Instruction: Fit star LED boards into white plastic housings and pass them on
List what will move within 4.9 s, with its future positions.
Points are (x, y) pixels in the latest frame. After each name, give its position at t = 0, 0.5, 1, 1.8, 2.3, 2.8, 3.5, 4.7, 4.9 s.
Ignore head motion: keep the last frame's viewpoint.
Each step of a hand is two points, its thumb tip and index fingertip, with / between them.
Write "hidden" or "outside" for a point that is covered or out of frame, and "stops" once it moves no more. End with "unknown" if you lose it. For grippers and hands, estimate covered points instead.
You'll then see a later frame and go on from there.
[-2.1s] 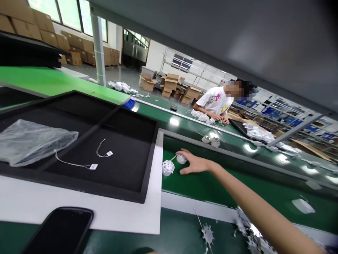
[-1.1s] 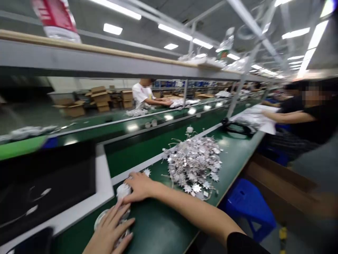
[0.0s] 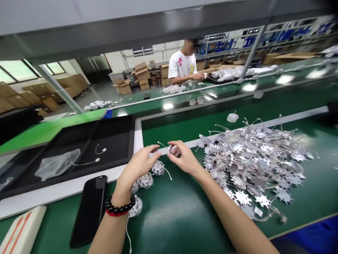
white round plastic housing: (158, 168) (158, 168) (158, 168) (158, 168) (158, 168) (158, 168) (158, 168) (165, 167) (166, 167)
star LED board with wire: (173, 150) (165, 154) (166, 162) hidden hidden (161, 155) (159, 158) (163, 155) (163, 155)
left hand: (161, 151)/(161, 147) (158, 143)/(159, 147) (153, 139)/(154, 142) unknown
right hand: (168, 154)/(167, 145) (164, 160)/(164, 154) (166, 158)/(165, 158) unknown

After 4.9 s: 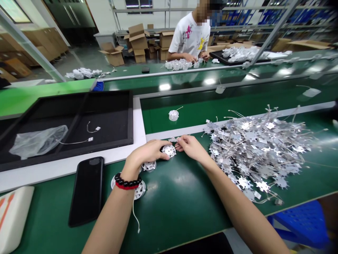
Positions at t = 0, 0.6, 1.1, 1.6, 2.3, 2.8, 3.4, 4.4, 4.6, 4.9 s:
white round plastic housing: (169, 151) (169, 151) (168, 151) (169, 152) (170, 151) (169, 153) (167, 151) (176, 145) (187, 142) (187, 141)
star LED board with wire: (173, 140) (173, 140) (169, 149) (169, 150) (169, 149) (169, 151) (168, 150) (176, 144) (188, 141) (188, 139)
left hand: (169, 158)/(173, 145) (169, 158)/(171, 143) (168, 158)/(168, 146) (170, 157)/(169, 147) (172, 155)/(171, 151) (172, 158)/(167, 151) (169, 158)/(170, 144) (168, 150)/(169, 136) (154, 141)/(155, 133) (144, 141)/(149, 141)
right hand: (173, 139)/(173, 141) (179, 137)/(179, 139) (172, 148)/(175, 151) (173, 147)/(173, 148) (173, 146)/(172, 148) (172, 148)/(171, 150) (175, 151)/(172, 152) (183, 147)/(186, 148) (194, 139)/(194, 142) (159, 160)/(149, 156)

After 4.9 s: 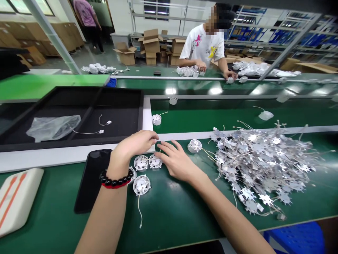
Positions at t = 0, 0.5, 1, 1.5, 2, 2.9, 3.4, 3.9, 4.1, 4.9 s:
white round plastic housing: (155, 162) (181, 155) (179, 155) (179, 155) (179, 155) (186, 156) stops
star LED board with wire: hidden hidden hidden hidden hidden (198, 147) (185, 136) (195, 140) (191, 138) (188, 140)
left hand: (155, 139)/(158, 140) (180, 163)/(181, 149) (180, 159)/(181, 151) (182, 154)/(181, 148) (182, 151)/(182, 146) (206, 160)/(210, 144) (191, 130)/(189, 130) (195, 147)/(196, 128) (196, 147)/(198, 128) (193, 149)/(193, 128)
right hand: (166, 159)/(157, 154) (187, 151)/(187, 158) (190, 157)/(194, 159) (211, 141)/(210, 137) (210, 135)/(211, 135) (215, 139)/(211, 142) (214, 143)/(211, 145) (204, 135)/(200, 133) (198, 139)/(195, 135) (191, 141)/(192, 146)

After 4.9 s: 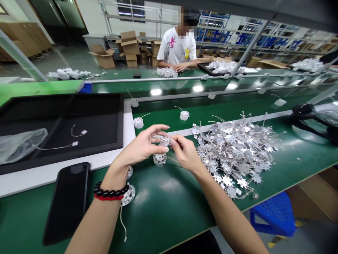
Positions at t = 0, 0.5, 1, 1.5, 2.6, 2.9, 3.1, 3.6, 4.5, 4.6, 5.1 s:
star LED board with wire: (165, 141) (171, 141) (166, 142) (167, 144) (161, 156) stops
left hand: (170, 150)/(169, 129) (174, 142)/(169, 139) (169, 138)/(162, 137) (170, 148)/(168, 139) (159, 160)/(165, 151) (160, 163)/(163, 152) (160, 163)/(163, 151) (160, 163)/(163, 152) (161, 167)/(166, 151) (161, 166)/(165, 155) (160, 166)/(165, 155)
right hand: (168, 141)/(170, 146) (170, 137)/(173, 146) (168, 139)/(168, 142) (168, 144)/(171, 148) (163, 155)/(171, 159) (164, 155)/(171, 159) (164, 155)/(170, 158) (164, 155)/(171, 158) (167, 156)/(168, 159) (167, 158)/(167, 159) (171, 157)/(169, 160)

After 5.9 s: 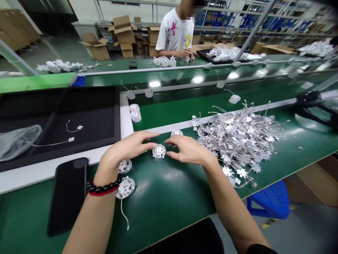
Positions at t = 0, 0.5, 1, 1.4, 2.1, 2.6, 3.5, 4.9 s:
white round plastic housing: (159, 151) (162, 145) (164, 141) (164, 141) (164, 141) (164, 141) (164, 141) hidden
star LED board with wire: (159, 150) (162, 144) (165, 139) (165, 139) (165, 139) (165, 139) (165, 139) hidden
bunch of white plastic housings: (135, 111) (135, 111) (135, 111) (118, 104) (127, 122) (138, 142) (164, 175) (164, 175)
left hand: (158, 147)/(160, 138) (146, 136)/(148, 132) (126, 131)/(131, 126) (116, 130)/(123, 125) (114, 131)/(121, 125) (117, 130)/(123, 124) (143, 136)/(144, 128) (175, 147)/(195, 138)
right hand: (168, 153)/(164, 146) (162, 150)/(158, 141) (130, 115)/(131, 108) (128, 104)/(129, 99) unknown

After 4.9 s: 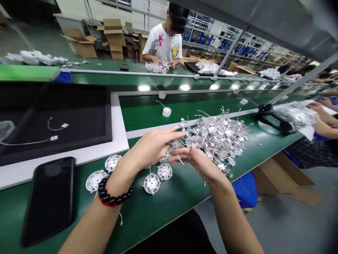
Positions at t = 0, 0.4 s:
left hand: (169, 142)/(186, 135) (165, 142)/(179, 138)
right hand: (187, 146)/(172, 154) (170, 175)/(174, 176)

